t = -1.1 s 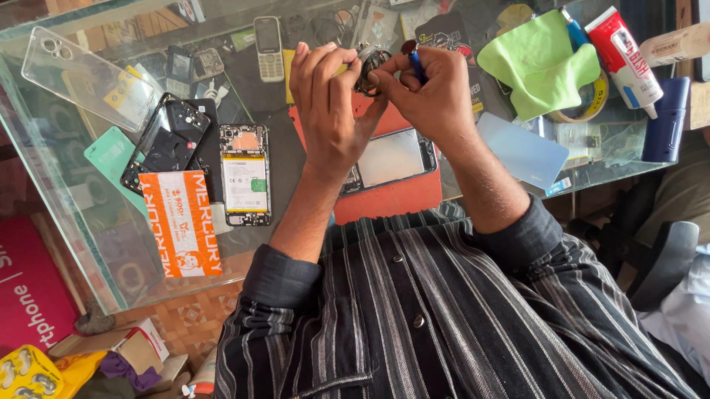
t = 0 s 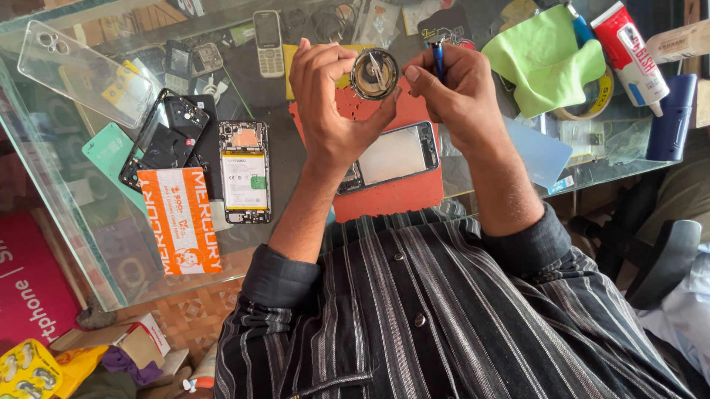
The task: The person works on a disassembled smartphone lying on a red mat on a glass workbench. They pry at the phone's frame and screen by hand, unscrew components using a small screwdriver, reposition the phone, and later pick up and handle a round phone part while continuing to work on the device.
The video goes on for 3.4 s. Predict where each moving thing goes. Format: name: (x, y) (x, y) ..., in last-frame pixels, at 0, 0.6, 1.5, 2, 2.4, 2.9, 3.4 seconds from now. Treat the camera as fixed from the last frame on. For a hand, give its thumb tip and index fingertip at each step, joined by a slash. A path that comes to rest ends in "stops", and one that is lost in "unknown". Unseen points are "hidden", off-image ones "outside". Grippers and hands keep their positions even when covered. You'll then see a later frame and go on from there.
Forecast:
round metal part: (374, 73) (377, 81) (381, 81) (381, 83) (383, 87) (378, 85) (377, 85)
small blue screwdriver: (439, 61) (423, 76) (418, 87) (447, 75) (450, 84) (428, 118) (440, 95)
left hand: (393, 87)/(353, 62) (388, 93)/(361, 69) (390, 87)/(363, 68) (394, 91)/(360, 70) (402, 94)/(358, 74) (401, 102)/(350, 74) (398, 98)/(355, 67)
right hand: (411, 70)/(412, 77) (389, 88)/(401, 81) (385, 92)/(402, 77) (408, 78)/(412, 80) (414, 82)/(421, 86) (397, 96)/(404, 96) (409, 89)/(413, 81)

